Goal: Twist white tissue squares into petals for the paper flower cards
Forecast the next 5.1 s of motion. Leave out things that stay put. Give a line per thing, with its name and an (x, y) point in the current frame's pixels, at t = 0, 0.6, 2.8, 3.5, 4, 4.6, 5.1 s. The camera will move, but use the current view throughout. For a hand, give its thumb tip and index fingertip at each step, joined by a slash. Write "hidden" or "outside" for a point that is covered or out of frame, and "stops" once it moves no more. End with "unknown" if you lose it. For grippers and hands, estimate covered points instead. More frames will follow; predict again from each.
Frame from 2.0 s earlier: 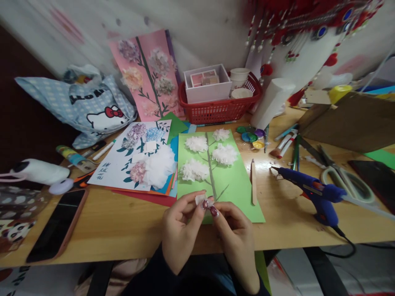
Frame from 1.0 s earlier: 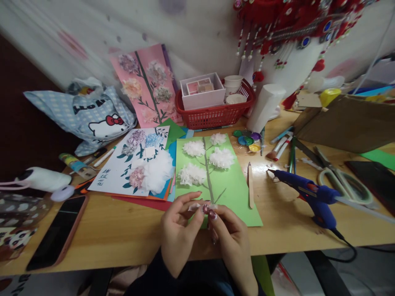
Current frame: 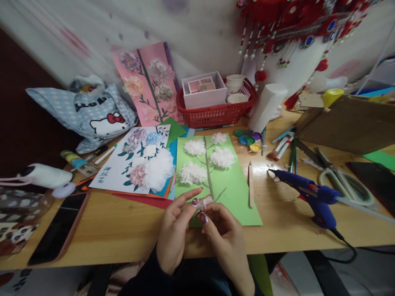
small stack of white tissue squares: hidden hidden hidden (130, 161) (167, 183) (211, 202) (214, 201)
left hand: (199, 199)/(200, 190) (191, 203)/(196, 190) (137, 156)/(134, 153) (133, 162)/(133, 161) (165, 183)/(161, 179) (201, 210)/(212, 197) (201, 201)/(206, 199)

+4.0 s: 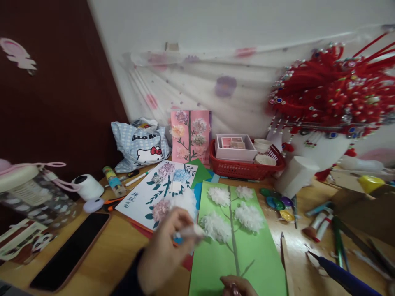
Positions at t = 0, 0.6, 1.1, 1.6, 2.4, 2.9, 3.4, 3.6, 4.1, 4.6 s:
small stack of white tissue squares: (193, 232) (239, 275) (243, 276) (251, 284) (245, 282) (246, 276) (245, 273) (245, 275) (244, 273) (243, 279)
left hand: (190, 231)/(187, 224) (227, 284)/(241, 268) (226, 269)/(232, 269) (248, 286)/(254, 287) (240, 275)/(253, 285) (241, 276)/(246, 276) (241, 275)/(245, 275) (237, 271)/(245, 276) (223, 267)/(233, 273) (236, 280)/outside

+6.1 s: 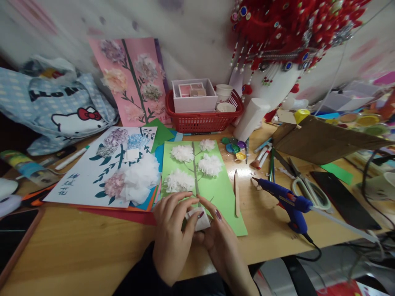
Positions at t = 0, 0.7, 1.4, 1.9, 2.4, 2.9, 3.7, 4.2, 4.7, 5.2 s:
small stack of white tissue squares: (201, 220) (199, 223) (202, 222) (220, 240) (223, 236) (227, 230) (224, 230) (225, 235) (220, 238) (217, 244)
flat white tissue square: hidden hidden (186, 209) (183, 208) (187, 210) (189, 212) (193, 211) (205, 219) (204, 231) (198, 238)
left hand: (193, 208)/(198, 208) (187, 207)/(195, 210) (175, 202)/(177, 205) (176, 199)/(174, 205) (178, 202)/(177, 207) (181, 204)/(179, 207) (187, 205)/(183, 213) (204, 222)/(197, 232) (214, 249)/(197, 248) (211, 269)/(192, 255)
right hand: (215, 211)/(200, 199) (212, 210)/(198, 200) (212, 214)/(201, 203) (213, 212)/(204, 210) (213, 210)/(207, 205) (231, 199)/(215, 202) (217, 211)/(209, 228) (212, 222)/(206, 237) (209, 239)/(207, 247) (199, 242)/(199, 255)

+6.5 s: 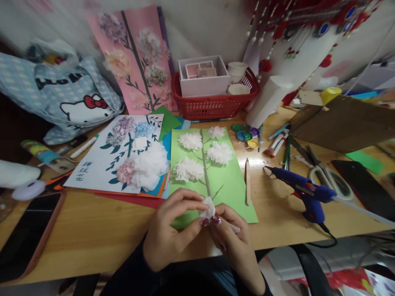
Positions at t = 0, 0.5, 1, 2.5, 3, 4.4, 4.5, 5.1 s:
small stack of white tissue squares: (233, 227) (229, 228) (227, 227) (228, 225) (225, 226) (220, 220) (227, 225) (231, 229)
flat white tissue square: (208, 208) (206, 209) (205, 209) (208, 206) (204, 208) (184, 195) stops
thin white tissue petal: hidden hidden hidden hidden hidden hidden (194, 199) (200, 216)
left hand: (205, 218)/(210, 212) (198, 212)/(208, 214) (197, 211)/(207, 214) (197, 209)/(203, 213) (196, 204)/(202, 209) (188, 197)/(178, 208) (193, 202)/(183, 213) (209, 222)/(191, 231)
right hand: (214, 214)/(208, 226) (209, 213)/(205, 227) (208, 213)/(203, 225) (208, 209)/(203, 224) (206, 211)/(203, 226) (205, 204)/(201, 205) (210, 207)/(207, 214) (217, 218)/(217, 227)

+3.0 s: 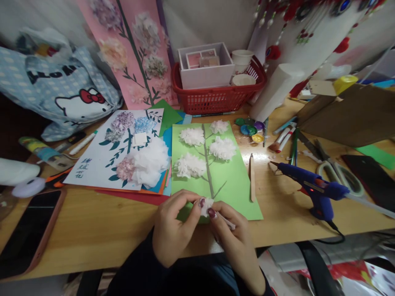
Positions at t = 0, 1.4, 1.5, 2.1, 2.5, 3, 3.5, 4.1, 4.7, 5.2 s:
small stack of white tissue squares: (229, 224) (224, 218) (231, 223) (236, 227) (223, 232) (230, 221) (218, 226) (227, 223) (225, 238) (228, 231)
flat white tissue square: (207, 206) (187, 193) stops
thin white tissue petal: hidden hidden (196, 196) (203, 214) (203, 212) (202, 222) (199, 225) (203, 214) (207, 227) (210, 221)
left hand: (198, 201)/(204, 206) (190, 195)/(180, 206) (195, 199)/(185, 211) (212, 219)/(193, 229) (212, 217)/(193, 236) (205, 203)/(201, 219) (211, 207)/(193, 210) (205, 205)/(193, 214) (207, 211)/(200, 237) (210, 215)/(205, 226)
right hand: (209, 208)/(206, 223) (208, 202)/(204, 202) (213, 204)/(210, 212) (221, 216)/(221, 224) (206, 224)/(206, 226) (218, 207)/(214, 219) (201, 219)/(203, 231) (211, 212)/(213, 225) (208, 228)/(210, 252) (213, 222)/(207, 241)

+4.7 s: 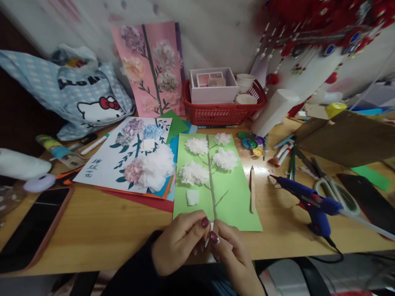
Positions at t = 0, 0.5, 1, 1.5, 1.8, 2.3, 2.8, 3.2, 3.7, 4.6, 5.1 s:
small stack of white tissue squares: (226, 244) (229, 238) (233, 235) (224, 241) (232, 230) (232, 230) (240, 232) (230, 235) (229, 235) (232, 232) (232, 231)
thin white tissue petal: (209, 233) (212, 227) (216, 212) (210, 214) (209, 219) (209, 216) (207, 216) (204, 219) (204, 219) (207, 214) (200, 211)
left hand: (211, 216)/(202, 242) (213, 220)/(207, 232) (203, 219)/(217, 216) (201, 210)/(207, 216) (201, 210)/(203, 214) (207, 221)/(201, 224) (205, 221)/(194, 228) (197, 222)/(195, 233) (196, 221)/(195, 234) (198, 219)/(204, 205) (189, 211)/(192, 205)
right hand: (210, 233)/(211, 258) (215, 228)/(208, 248) (216, 221)/(209, 235) (222, 220)/(205, 226) (214, 218)/(211, 218) (214, 219)/(211, 227) (223, 218)/(225, 227) (206, 228)/(209, 230) (207, 225)/(207, 230) (209, 221)/(206, 225) (210, 220)/(207, 226)

